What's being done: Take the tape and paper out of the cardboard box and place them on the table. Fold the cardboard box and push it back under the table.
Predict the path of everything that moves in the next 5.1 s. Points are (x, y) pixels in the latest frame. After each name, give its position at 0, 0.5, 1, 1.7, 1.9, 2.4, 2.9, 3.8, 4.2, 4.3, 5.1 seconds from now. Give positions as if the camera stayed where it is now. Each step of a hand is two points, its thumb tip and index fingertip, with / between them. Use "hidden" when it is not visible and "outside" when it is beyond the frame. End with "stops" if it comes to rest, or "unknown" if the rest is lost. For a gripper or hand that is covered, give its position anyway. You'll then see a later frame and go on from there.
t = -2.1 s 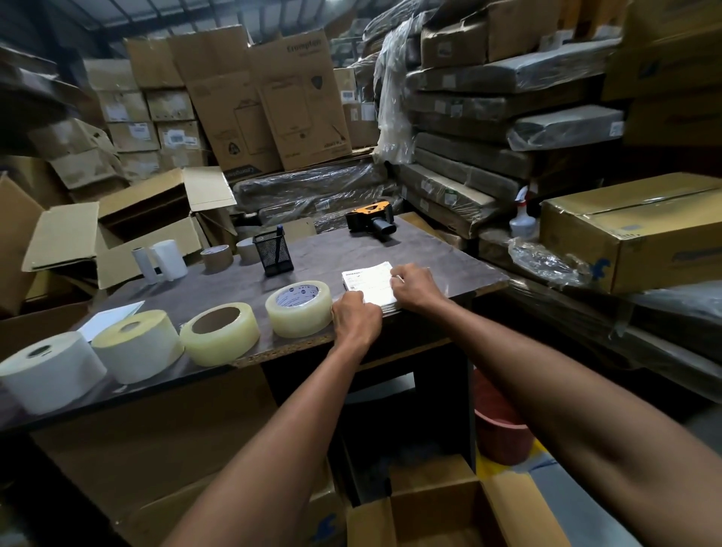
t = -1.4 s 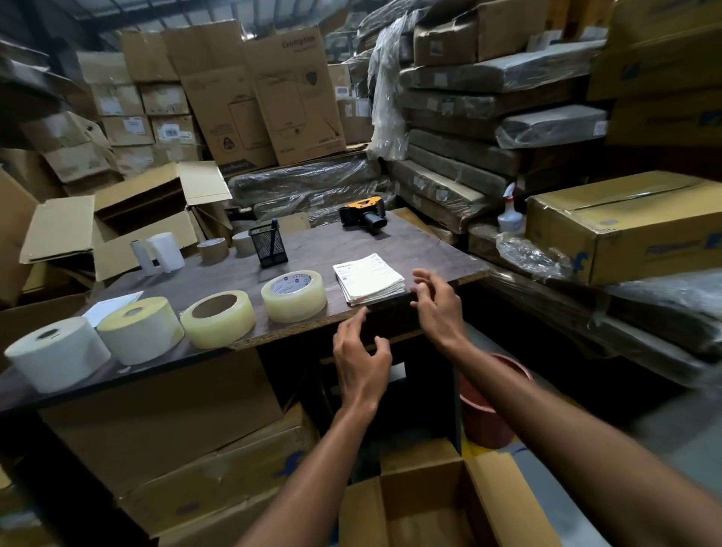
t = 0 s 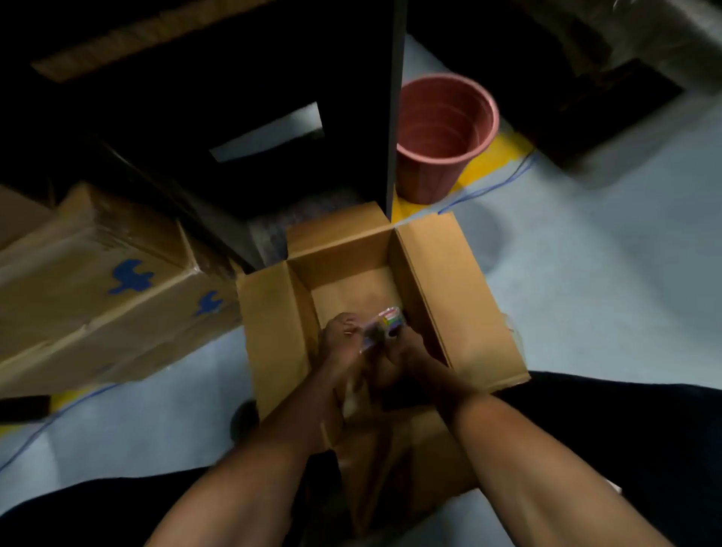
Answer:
pack of colored pens: (380, 328) (385, 323) (381, 327) (385, 310) (393, 281) (428, 58) outside outside outside outside outside
left hand: (359, 335)/(361, 324) (361, 341)/(367, 333) (363, 347)/(352, 329) (358, 331)/(357, 318) (348, 311)/(352, 290) (292, 115)/(286, 23) outside (114, 2)/outside (117, 20)/outside (141, 53)/outside (335, 381)/(347, 363)
right hand: (386, 342)/(395, 340) (376, 343)/(384, 338) (372, 332)/(368, 330) (390, 313)/(388, 303) (399, 284)/(399, 270) outside unknown

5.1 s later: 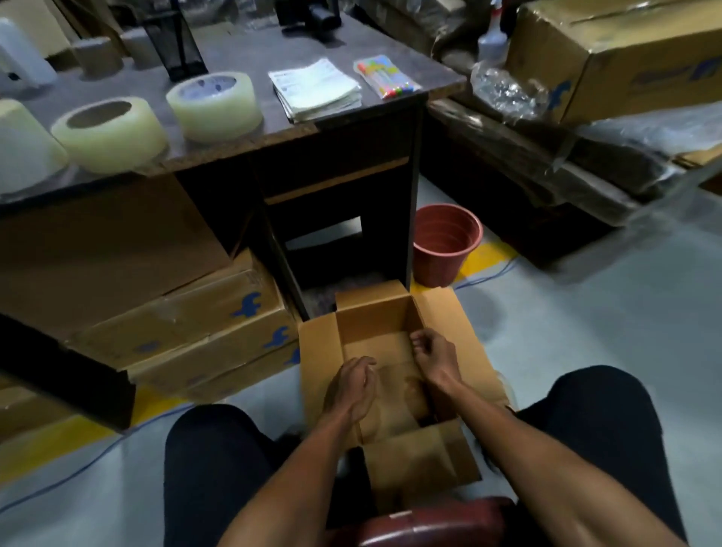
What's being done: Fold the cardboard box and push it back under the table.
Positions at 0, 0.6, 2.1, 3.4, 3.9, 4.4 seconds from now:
small brown cardboard box: (391, 383) (393, 376) (391, 367) (392, 361) (395, 350) (397, 352)
left hand: (371, 368)/(379, 362) (373, 451)/(368, 452) (381, 443)/(374, 418) (363, 326)/(340, 297) (358, 301)/(347, 303) (349, 325)/(345, 306)
right hand: (420, 350)/(412, 344) (430, 431)/(444, 428) (416, 427)/(425, 406) (399, 298)/(406, 292) (387, 300)/(403, 280) (413, 308)/(411, 287)

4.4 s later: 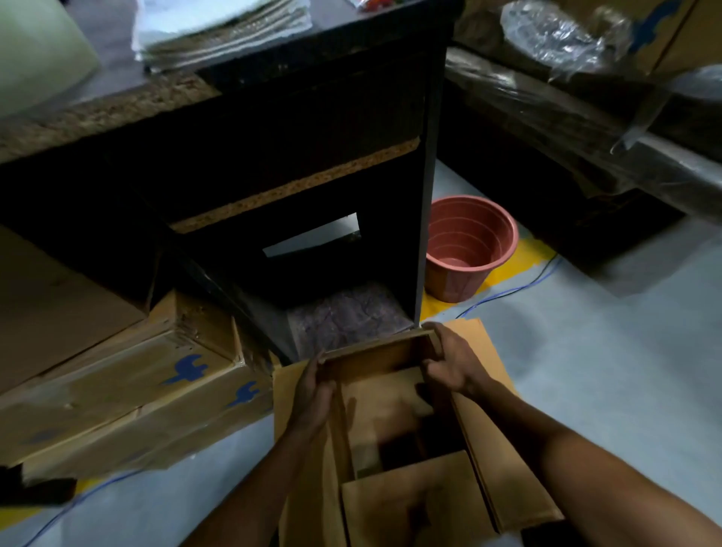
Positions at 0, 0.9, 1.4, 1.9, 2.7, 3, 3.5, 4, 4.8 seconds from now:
small brown cardboard box: (404, 434) (399, 451) (400, 451) (407, 463) (394, 460) (392, 449) stops
left hand: (334, 386)/(330, 354) (316, 440)/(270, 427) (305, 450)/(263, 443) (359, 468)/(315, 420) (392, 471)/(377, 426) (394, 489)/(384, 441) outside/(380, 458) outside/(372, 464) (386, 484)/(356, 432)
right hand: (427, 363)/(422, 327) (439, 397)/(438, 356) (482, 418)/(506, 388) (472, 422)/(501, 387) (415, 474)/(420, 417) (411, 487)/(413, 443) outside/(416, 448) outside/(420, 459) (409, 482)/(418, 424)

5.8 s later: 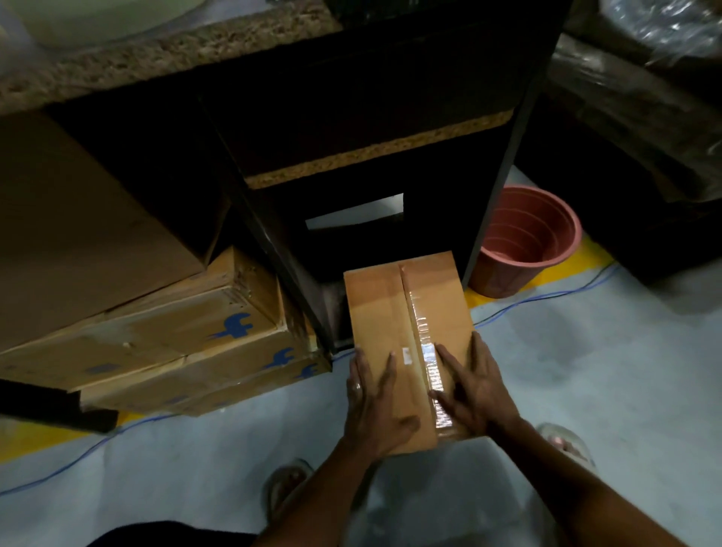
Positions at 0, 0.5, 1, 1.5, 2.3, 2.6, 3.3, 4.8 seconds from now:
small brown cardboard box: (415, 352) (414, 337) (394, 302) (394, 299) (386, 281) (386, 282) (388, 282) (382, 269)
left hand: (424, 423)/(391, 355) (427, 442)/(402, 367) (384, 349)/(376, 302) (384, 394)/(380, 339) (386, 335)/(378, 284) (386, 333)/(379, 285) (375, 328)/(370, 289) (345, 314)/(348, 313)
right hand: (431, 399)/(442, 347) (445, 422)/(434, 352) (418, 335)/(405, 299) (429, 374)/(420, 329) (417, 330)/(405, 275) (418, 335)/(405, 277) (407, 312)/(403, 269) (386, 295)/(385, 302)

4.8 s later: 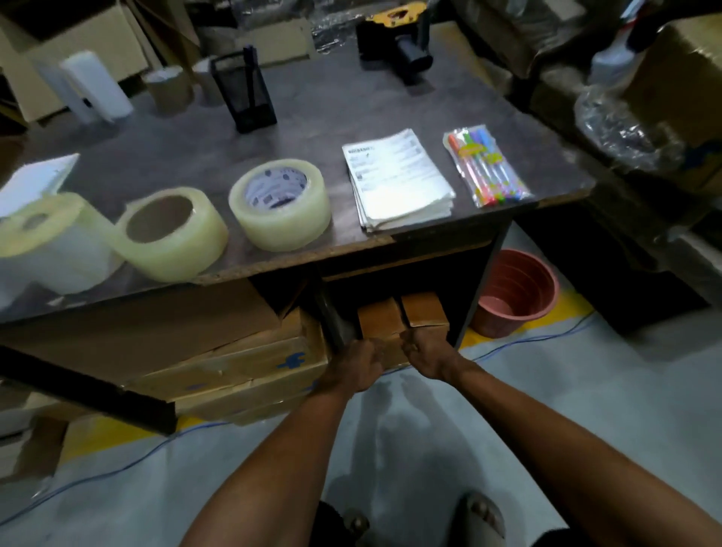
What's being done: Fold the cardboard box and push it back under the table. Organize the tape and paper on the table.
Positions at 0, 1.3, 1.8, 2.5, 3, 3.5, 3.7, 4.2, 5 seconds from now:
thin white paper roll: (65, 92) (65, 92) (65, 92) (65, 92) (79, 94) (86, 104) (88, 113) (72, 132) (67, 170)
wide loose white paper roll: (98, 87) (98, 87) (98, 87) (98, 87) (96, 81) (106, 92) (116, 105) (112, 129) (97, 152)
left hand: (378, 361)/(379, 358) (110, 110)/(144, 137) (35, 95)/(58, 105) (64, 105)/(54, 100) (76, 106)/(76, 103) (93, 117)/(96, 118) (93, 126)/(98, 131) (81, 146)/(88, 159) (53, 205)/(84, 181)
right hand: (407, 349)/(405, 354) (191, 120)/(195, 133) (101, 97)/(114, 102) (59, 91)/(109, 62) (79, 93)/(107, 87) (93, 108)/(112, 97) (101, 122)/(122, 109) (103, 152)/(113, 129) (79, 168)/(100, 157)

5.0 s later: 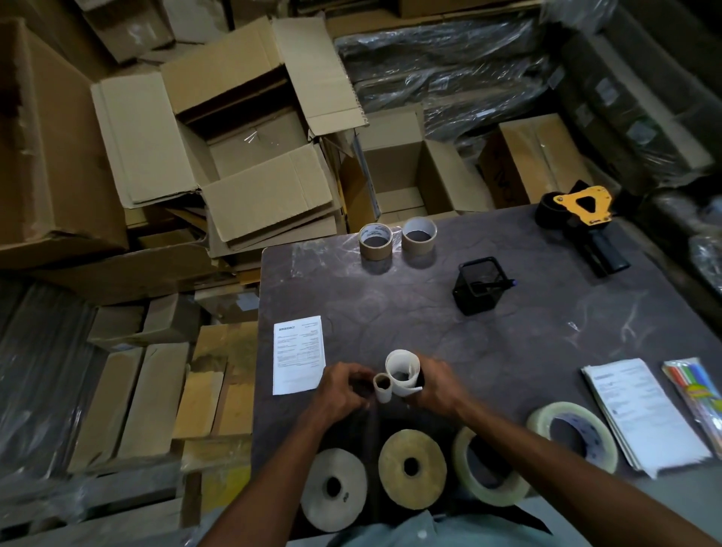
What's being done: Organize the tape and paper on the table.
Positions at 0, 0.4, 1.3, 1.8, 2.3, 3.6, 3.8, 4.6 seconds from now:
small brown tape roll with printed core: (376, 241) (376, 241) (377, 239) (379, 250) (374, 287) (384, 347) stops
small brown tape roll with plain core: (419, 237) (419, 237) (414, 234) (411, 241) (407, 281) (429, 346) stops
left hand: (363, 410)/(372, 379) (345, 364)/(358, 344) (390, 249)/(353, 218) (392, 262)/(372, 241) (386, 302)/(369, 277) (358, 386)/(351, 337) (351, 392)/(345, 356) (355, 487)/(309, 448)
right hand: (402, 395)/(398, 371) (427, 378)/(407, 344) (405, 234)/(430, 209) (398, 242)/(422, 221) (401, 298)/(415, 263) (443, 376)/(449, 322) (449, 387)/(458, 336) (413, 532)/(424, 441)

